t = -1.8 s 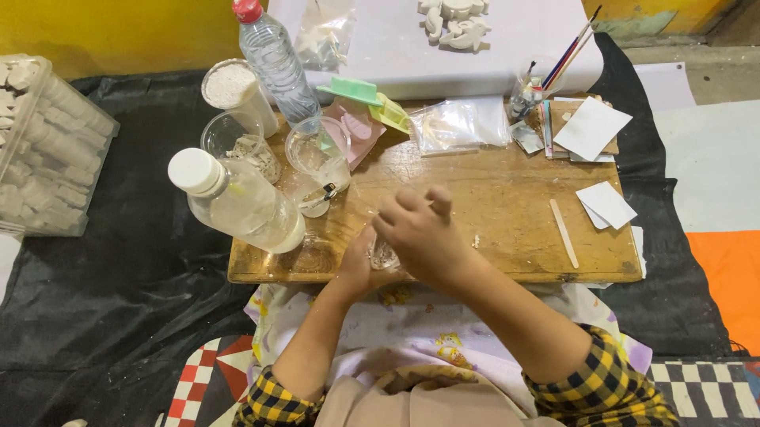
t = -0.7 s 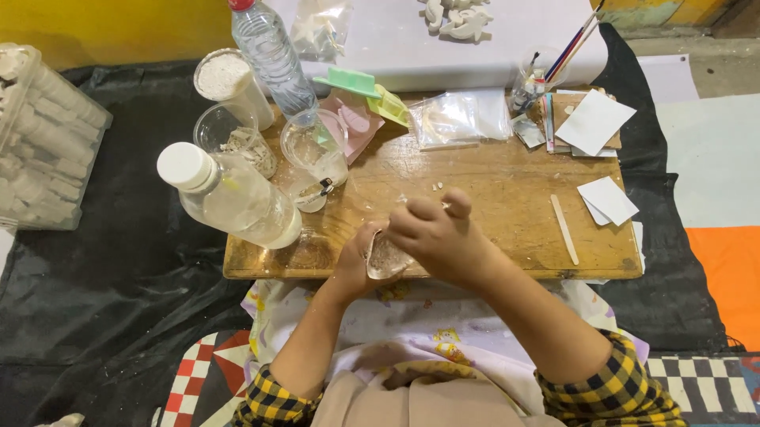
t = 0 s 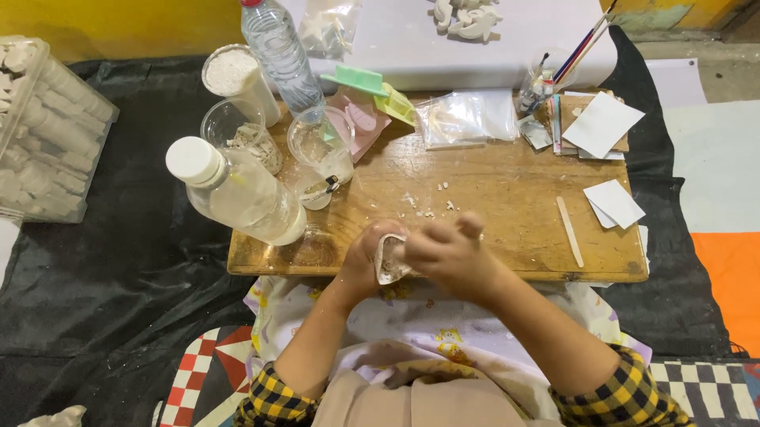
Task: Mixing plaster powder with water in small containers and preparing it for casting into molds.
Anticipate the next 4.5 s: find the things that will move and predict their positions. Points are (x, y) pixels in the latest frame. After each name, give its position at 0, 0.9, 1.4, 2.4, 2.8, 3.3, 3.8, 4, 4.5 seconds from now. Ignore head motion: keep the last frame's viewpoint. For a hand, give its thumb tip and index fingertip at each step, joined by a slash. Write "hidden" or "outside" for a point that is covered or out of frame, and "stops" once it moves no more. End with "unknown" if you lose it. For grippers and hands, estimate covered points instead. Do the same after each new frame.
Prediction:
small plastic mixing cup: (392, 259) (396, 256) (396, 254) (319, 269) (93, 122) (216, 108) (223, 108) (215, 107) (203, 115)
wooden stirring stick: hidden (412, 239) (409, 252) (495, 206) (523, 190) (519, 190) stops
left hand: (413, 267)/(402, 234) (413, 254)/(402, 231) (412, 259)/(394, 232) (357, 296)/(293, 247) (112, 133)/(51, 112) (226, 106)/(217, 94) (244, 120)/(215, 85) (241, 118)/(208, 89) (231, 122)/(198, 103)
right hand: (413, 246)/(408, 258) (433, 244)/(429, 250) (425, 253)/(427, 258) (549, 219)/(519, 221) (555, 201)/(544, 205) (548, 199)/(542, 203) (552, 200)/(542, 204) stops

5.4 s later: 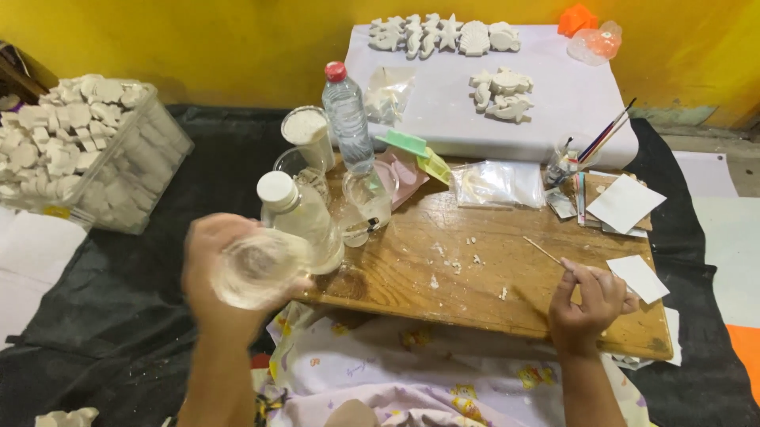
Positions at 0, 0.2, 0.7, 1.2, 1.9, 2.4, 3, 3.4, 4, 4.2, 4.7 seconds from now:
small plastic mixing cup: (261, 268) (361, 307) (408, 345) (363, 302) (380, 274) (439, 218) stops
wooden stirring stick: (543, 250) (507, 266) (425, 346) (380, 294) (396, 266) (457, 210) stops
wooden craft stick: (587, 271) (587, 271) (587, 271) (558, 283) (477, 239) (465, 254) (461, 280) (482, 266) (478, 263) (477, 264) (441, 259)
clear cup of plaster scraps: (302, 173) (302, 173) (302, 173) (302, 173) (302, 173) (302, 173) (302, 173) (302, 173) (296, 171) (287, 168) (241, 313)
left hand: (313, 284)/(256, 238) (370, 308)/(353, 271) (428, 363)/(416, 331) (392, 313)/(365, 286) (404, 283)/(378, 255) (459, 235)/(434, 204) (468, 241)/(440, 192) (222, 264)/(238, 267) (297, 176)/(290, 158) (295, 178)/(275, 157) (280, 343)/(239, 288)
right hand: (575, 268)/(564, 265) (541, 290)/(534, 281) (449, 341)/(433, 318) (567, 299)/(575, 296) (487, 252)/(492, 246) (477, 266)/(478, 258) (465, 305)/(469, 300) (493, 293)/(497, 295) (489, 287)/(492, 286) (486, 288)/(492, 287) (457, 276)/(461, 280)

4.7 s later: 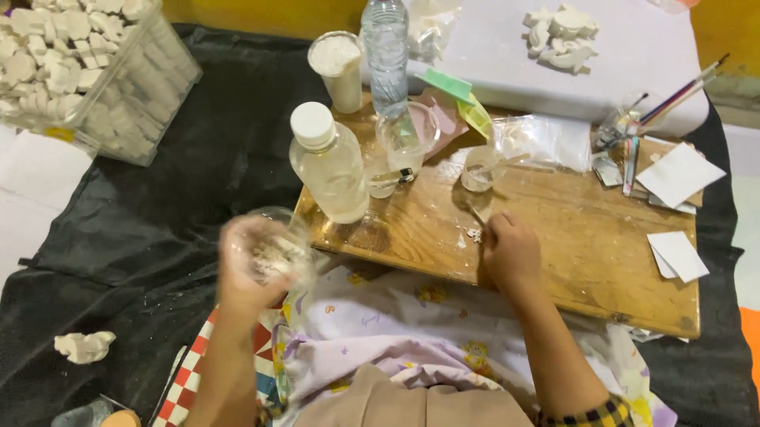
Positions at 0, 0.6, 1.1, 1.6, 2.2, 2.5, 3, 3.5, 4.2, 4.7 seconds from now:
wooden craft stick: (476, 213) (436, 222) (536, 239) (468, 236) (437, 262) (485, 232) (574, 257) (516, 264) (449, 268) (412, 185)
clear cup of plaster scraps: (271, 251) (419, 303) (433, 304) (443, 298) (441, 296) (439, 297) (440, 300) (468, 305) (448, 299) (410, 292)
left hand: (306, 285)/(263, 225) (429, 330)/(404, 278) (449, 327)/(418, 281) (459, 317)/(422, 278) (454, 320)/(418, 277) (454, 320)/(417, 275) (456, 318)/(419, 278) (486, 325)/(445, 281) (463, 324)/(426, 282) (434, 309)/(390, 272)
right hand: (486, 233)/(490, 237) (454, 225)/(443, 220) (537, 265)/(545, 269) (472, 256)/(474, 267) (462, 267)/(447, 265) (503, 245)/(501, 242) (584, 275)/(587, 286) (523, 296)/(521, 295) (472, 288)/(463, 271) (419, 206)/(422, 203)

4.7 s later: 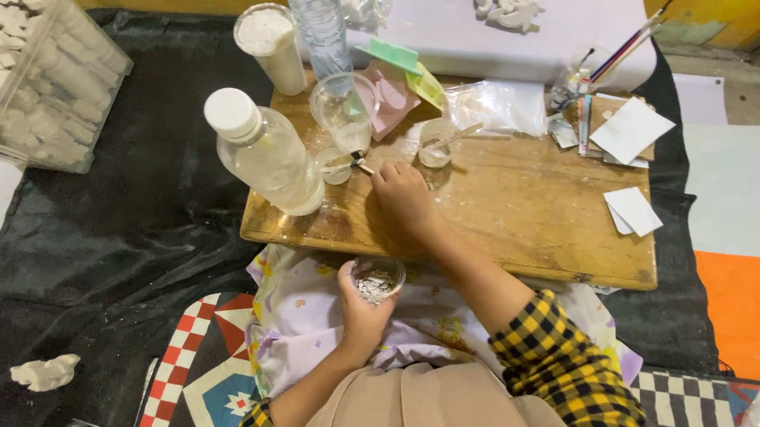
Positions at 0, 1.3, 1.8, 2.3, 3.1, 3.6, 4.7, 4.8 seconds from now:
wooden craft stick: (365, 168) (379, 233) (388, 274) (541, 208) (541, 203) (558, 192) (537, 158) (537, 158)
clear cup of plaster scraps: (376, 279) (369, 275) (370, 282) (230, 323) (280, 105) stops
left hand: (402, 293)/(354, 261) (391, 290)/(347, 259) (391, 295)/(348, 259) (235, 342)/(220, 270) (264, 105)/(269, 73) (224, 110)/(220, 85) (289, 57)/(252, 7) (284, 50)/(244, 1)
right hand: (378, 189)/(380, 185) (402, 239)/(393, 236) (425, 276)/(408, 274) (550, 225)/(548, 222) (551, 223)/(547, 219) (564, 211)/(572, 200) outside/(404, 14) outside/(392, 1)

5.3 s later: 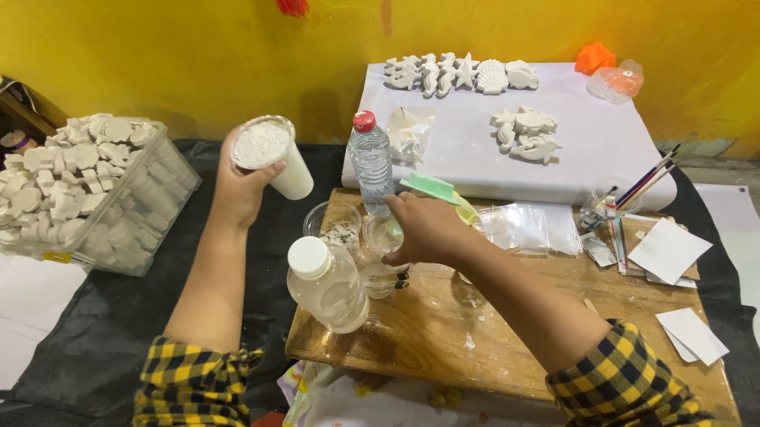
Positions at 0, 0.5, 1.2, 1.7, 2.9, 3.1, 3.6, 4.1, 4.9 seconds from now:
cup full of plaster powder: (272, 155) (143, 122) (356, 341) (417, 374) (420, 373) (427, 341) (456, 296) (427, 204) (385, 232)
nearly empty clear plastic cup: (385, 235) (409, 177) (280, 127) (301, 174) (336, 192) stops
left hand: (291, 166)/(251, 125) (142, 131)/(111, 59) (368, 424)/(336, 279) (430, 415)/(408, 315) (441, 408)/(408, 330) (449, 377)/(402, 307) (494, 315)/(441, 267) (456, 340)/(430, 308) (446, 352)/(428, 322)
right hand: (385, 264)/(390, 204) (389, 211)/(405, 149) (269, 152)/(263, 58) (325, 185)/(261, 149) (332, 193)/(326, 141) (417, 302)/(436, 232) (468, 351)/(449, 256) (428, 245)/(430, 173) (386, 256)/(390, 203)

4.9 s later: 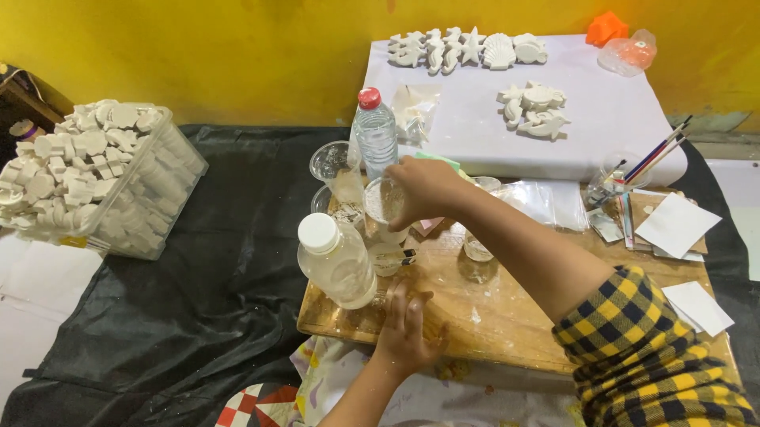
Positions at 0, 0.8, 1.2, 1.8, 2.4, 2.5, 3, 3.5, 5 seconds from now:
small plastic mixing cup: (477, 247) (477, 247) (477, 247) (476, 244) (475, 277) (472, 282) (456, 291) (435, 297) (429, 287)
wooden stirring stick: hidden hidden hidden hidden hidden (491, 268) (472, 277) (448, 280) (439, 271)
cup full of plaster powder: (386, 210) (389, 220) (390, 218) (395, 223) stops
clear plastic spoon: (481, 186) (484, 184) (514, 204) (554, 231) (592, 261) (600, 270) (652, 333) (441, 207) (420, 201)
left hand: (447, 325)/(429, 296) (445, 325)/(429, 293) (448, 331)/(423, 294) (445, 321)/(433, 295) (483, 315)/(454, 258) (481, 312)/(459, 263) (481, 305)/(456, 276) (461, 317)/(433, 278) (454, 315)/(424, 276)
right hand: (387, 233)/(391, 182) (404, 241)/(381, 187) (403, 246)/(382, 178) (490, 277)/(471, 222) (495, 307)/(475, 249) (515, 296)/(509, 242) (696, 305)/(650, 305) (474, 196)/(463, 203) (479, 166)/(459, 180)

